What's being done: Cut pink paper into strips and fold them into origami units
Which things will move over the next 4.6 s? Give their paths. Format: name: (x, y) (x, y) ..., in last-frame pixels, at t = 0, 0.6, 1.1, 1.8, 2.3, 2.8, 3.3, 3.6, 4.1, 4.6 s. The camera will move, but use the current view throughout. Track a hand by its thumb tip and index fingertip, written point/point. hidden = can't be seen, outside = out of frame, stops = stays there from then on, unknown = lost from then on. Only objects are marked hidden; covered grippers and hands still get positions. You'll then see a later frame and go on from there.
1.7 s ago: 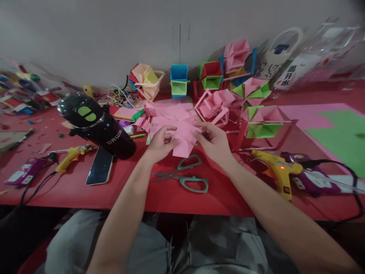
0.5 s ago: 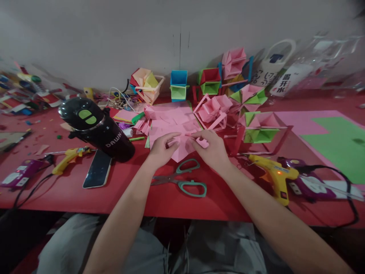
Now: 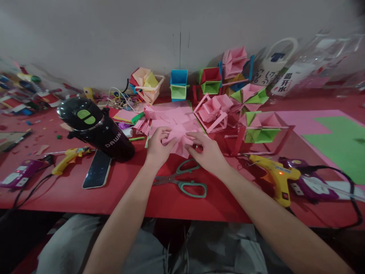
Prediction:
pink folded origami piece: (179, 143) (180, 142) (180, 143) (180, 144) (183, 142) stops
left hand: (177, 138)/(171, 132) (179, 145)/(184, 133) (178, 139)/(182, 133) (178, 139)/(182, 133) (176, 139)/(182, 137) (181, 144)/(186, 137) (181, 141)/(185, 138) stops
right hand: (187, 146)/(185, 136) (184, 150)/(178, 144) (188, 150)/(179, 145) (188, 149)/(179, 146) (189, 142)/(188, 141) (189, 142)/(192, 146) (188, 143)/(190, 144) (189, 143)/(188, 142) stops

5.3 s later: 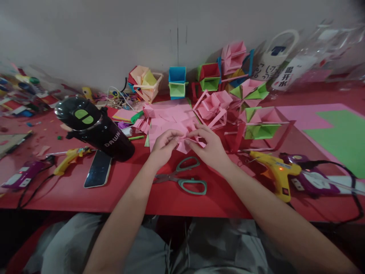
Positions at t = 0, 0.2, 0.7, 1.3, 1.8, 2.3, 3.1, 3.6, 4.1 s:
pink folded origami piece: (184, 139) (184, 139) (185, 139) (185, 135) (183, 137) (187, 139) (180, 134) (192, 134) (192, 136)
left hand: (181, 138)/(183, 136) (180, 137)/(182, 136) (179, 137)/(183, 135) (177, 137)/(179, 128) (172, 139)/(179, 130) (172, 146)/(183, 135) (170, 133)/(169, 129) (180, 137)/(181, 134) (185, 141)/(180, 135)
right hand: (188, 141)/(187, 138) (187, 141)/(187, 137) (188, 141)/(187, 138) (185, 142)/(195, 120) (188, 147)/(188, 143) (191, 150)/(189, 145) (184, 143)/(194, 119) (184, 140)/(186, 134) (184, 142)/(187, 136)

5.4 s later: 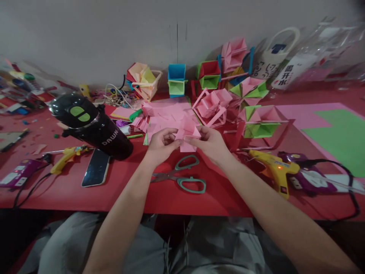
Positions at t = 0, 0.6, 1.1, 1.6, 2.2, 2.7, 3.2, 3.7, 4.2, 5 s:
right hand: (185, 139)/(187, 133) (186, 138)/(193, 131) (188, 140)/(192, 132) (190, 138)/(192, 130) (184, 141)/(184, 137) (186, 139)/(190, 139) (188, 138)/(192, 139) (188, 137)/(192, 138) (183, 144)/(184, 134) (191, 132)/(188, 132)

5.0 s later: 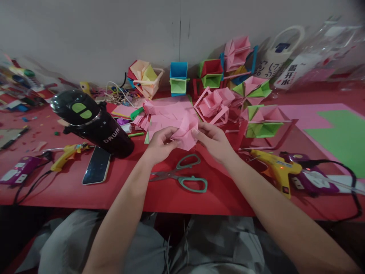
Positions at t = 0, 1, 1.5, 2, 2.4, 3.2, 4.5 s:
pink folded origami piece: (186, 131) (180, 142) (178, 140) (178, 138) (178, 141) (182, 140) (182, 137)
left hand: (183, 142)/(181, 136) (176, 137)/(180, 134) (173, 135)/(179, 130) (176, 138)/(174, 124) (178, 140)/(177, 132) (179, 142)/(179, 134) (179, 136)/(177, 130)
right hand: (193, 131)/(190, 131) (180, 154)/(177, 140) (182, 149)/(177, 143) (179, 156)/(178, 144) (181, 148)/(180, 144) (183, 144)/(183, 139) (186, 145)/(179, 140)

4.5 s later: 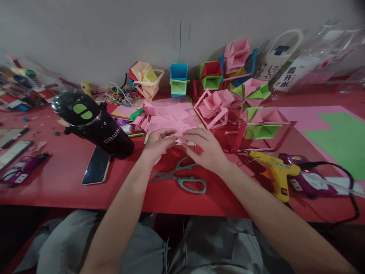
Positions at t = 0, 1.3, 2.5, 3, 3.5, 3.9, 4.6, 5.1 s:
pink folded origami piece: (181, 139) (187, 138) stops
left hand: (179, 137)/(177, 131) (184, 143)/(184, 136) (186, 141)/(185, 137) (185, 143)/(187, 137) stops
right hand: (186, 146)/(179, 141) (189, 137)/(185, 138) (191, 140)/(188, 141) (191, 141)/(190, 144) stops

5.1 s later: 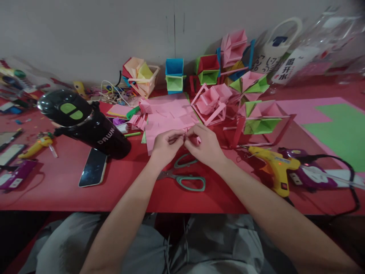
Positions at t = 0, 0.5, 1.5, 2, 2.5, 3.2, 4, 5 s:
left hand: (183, 138)/(187, 134) (184, 138)/(186, 135) (170, 130)/(171, 124) (175, 130)/(173, 126) (178, 135)/(176, 129) (178, 137)/(175, 130) (176, 138)/(173, 134) (182, 135)/(182, 129)
right hand: (188, 139)/(189, 141) (188, 139)/(189, 141) (188, 136)/(186, 131) (184, 131)/(189, 139) (187, 129)/(188, 133) (184, 132)/(180, 135) (178, 141)/(183, 127) (185, 137)/(181, 132)

